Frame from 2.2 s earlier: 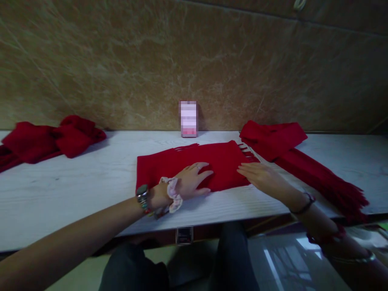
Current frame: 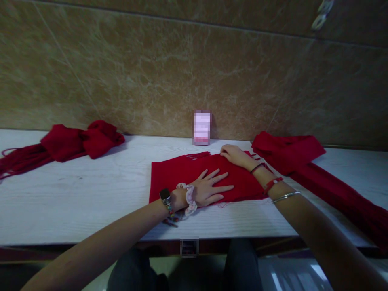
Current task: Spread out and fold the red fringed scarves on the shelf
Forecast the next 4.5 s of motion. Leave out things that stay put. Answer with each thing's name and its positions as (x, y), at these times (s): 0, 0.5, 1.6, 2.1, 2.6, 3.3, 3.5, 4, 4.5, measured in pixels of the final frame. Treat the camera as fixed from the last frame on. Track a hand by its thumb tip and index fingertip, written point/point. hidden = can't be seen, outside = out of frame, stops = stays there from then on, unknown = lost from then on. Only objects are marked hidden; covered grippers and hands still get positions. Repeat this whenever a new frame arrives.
red fringed scarf: (207, 176) (209, 178) (210, 179) (214, 179) (211, 181) (211, 184) (210, 183) (202, 182) (201, 181)
left hand: (223, 199)/(232, 189) (215, 177)/(219, 166) (214, 173)/(213, 161) (209, 175)/(210, 164) (169, 166)/(172, 160) (159, 169)/(156, 171) (153, 180)/(160, 174) (148, 149)/(145, 147) unknown
right hand: (222, 154)/(220, 156) (228, 157)/(224, 150) (229, 165)/(227, 155) (243, 164)/(242, 155) (213, 171)/(211, 163) (196, 171)/(191, 163) (198, 168)/(192, 163) (198, 167)/(193, 158) (199, 170)/(194, 160)

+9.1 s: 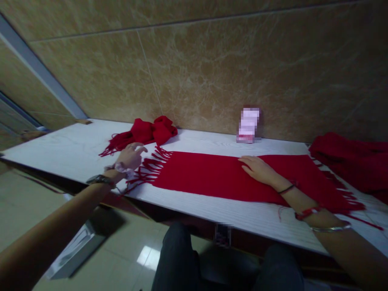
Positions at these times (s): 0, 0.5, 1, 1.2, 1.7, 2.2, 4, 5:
left hand: (141, 158)/(148, 155) (137, 158)/(146, 159) (137, 158)/(146, 155) (171, 172)/(179, 165) (159, 155)/(161, 147) (134, 164)/(137, 157) (157, 150)/(157, 145) (149, 155)/(149, 146)
right hand: (242, 166)/(237, 161) (243, 165)/(237, 161) (243, 166)/(238, 160) (243, 166)/(238, 160) (243, 166)/(237, 161) (244, 167)/(238, 160) (192, 173)/(192, 164) (195, 171)/(195, 162)

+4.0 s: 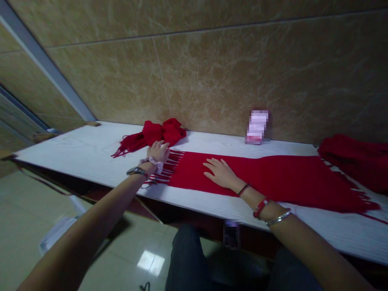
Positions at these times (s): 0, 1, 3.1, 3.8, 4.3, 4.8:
left hand: (168, 151)/(167, 146) (160, 155)/(159, 147) (159, 154)/(154, 149) (211, 155)/(212, 152) unknown
right hand: (204, 174)/(203, 164) (207, 171)/(206, 162) (209, 171)/(206, 163) (226, 196)/(220, 187) (230, 191)/(228, 192) (226, 184)/(222, 183)

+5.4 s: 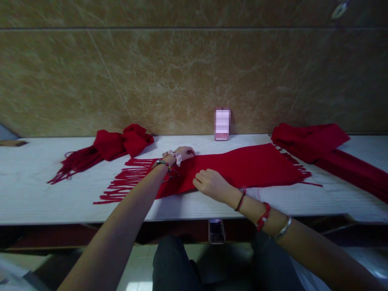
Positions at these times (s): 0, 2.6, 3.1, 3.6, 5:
red fringed scarf: (217, 169) (211, 168) (256, 156) (257, 164) (222, 166)
right hand: (197, 184)/(197, 185) (200, 185)/(199, 187) (292, 157)/(278, 148) (294, 173)/(278, 166) (229, 157)/(227, 150)

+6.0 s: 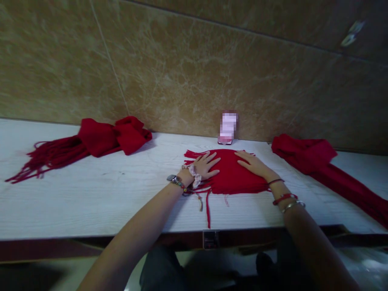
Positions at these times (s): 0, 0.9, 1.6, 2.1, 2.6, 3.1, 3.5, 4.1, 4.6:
red fringed scarf: (230, 171) (232, 171) (232, 170) (229, 167) (228, 167) (227, 163) stops
left hand: (218, 172)/(220, 159) (224, 174)/(227, 160) (231, 197)/(238, 173) (223, 189)/(232, 171) (230, 196)/(238, 174) (231, 186)/(237, 173) (227, 180)/(233, 170) (227, 182)/(232, 170) (225, 174)/(227, 166)
right hand: (238, 161)/(232, 154) (251, 164)/(248, 156) (255, 167)/(249, 162) (255, 166)/(249, 163) (248, 164)/(242, 157) (251, 163)/(245, 159) stops

